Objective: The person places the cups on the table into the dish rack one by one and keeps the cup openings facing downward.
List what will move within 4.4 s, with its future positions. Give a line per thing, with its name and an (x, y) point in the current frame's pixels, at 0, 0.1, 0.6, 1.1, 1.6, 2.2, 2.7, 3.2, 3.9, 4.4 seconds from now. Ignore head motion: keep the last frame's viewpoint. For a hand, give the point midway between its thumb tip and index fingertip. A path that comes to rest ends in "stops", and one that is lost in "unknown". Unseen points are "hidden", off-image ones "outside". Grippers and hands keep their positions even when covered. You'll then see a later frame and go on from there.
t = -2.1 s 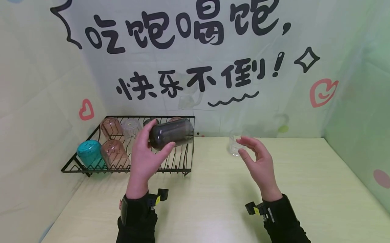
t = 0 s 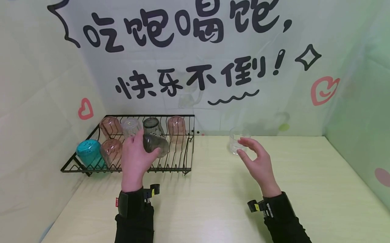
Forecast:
dark gray glass cup: (155, 145) (154, 146) (152, 148) (149, 151) (147, 152) (146, 152) stops

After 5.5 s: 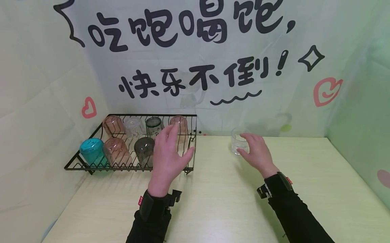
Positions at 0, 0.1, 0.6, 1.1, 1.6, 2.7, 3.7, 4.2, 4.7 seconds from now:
left hand: (184, 135) (186, 135) (191, 137) (201, 142) (207, 145) (209, 148) (208, 147) (208, 147) (206, 144)

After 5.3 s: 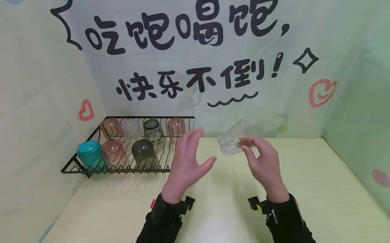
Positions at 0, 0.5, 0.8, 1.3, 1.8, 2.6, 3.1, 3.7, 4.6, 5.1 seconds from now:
clear ribbed glass cup: (236, 138) (231, 138) (229, 138) (228, 139) (228, 139) (226, 140) (221, 141) (212, 142) (192, 142) (184, 142)
left hand: (205, 143) (211, 144) (213, 143) (216, 141) (217, 140) (214, 140) (209, 140) (200, 141) (185, 139) (178, 137)
right hand: (237, 143) (236, 144) (236, 145) (237, 145) (237, 147) (234, 147) (234, 148) (239, 148) (242, 154) (244, 158)

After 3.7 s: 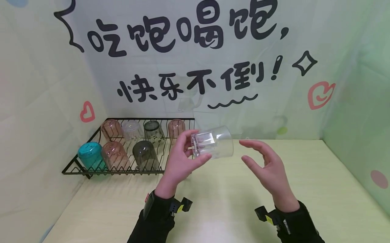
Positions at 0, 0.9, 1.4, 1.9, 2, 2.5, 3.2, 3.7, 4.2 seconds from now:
clear ribbed glass cup: (212, 143) (192, 143) (184, 143) (179, 142) (178, 143) (177, 147) (176, 151) (175, 153) (175, 155)
left hand: (201, 142) (185, 140) (178, 139) (174, 138) (173, 138) (172, 140) (176, 144) (177, 147) (177, 149)
right hand: (239, 150) (242, 155) (244, 159) (245, 161) (245, 161) (246, 161) (247, 162) (246, 165) (246, 166)

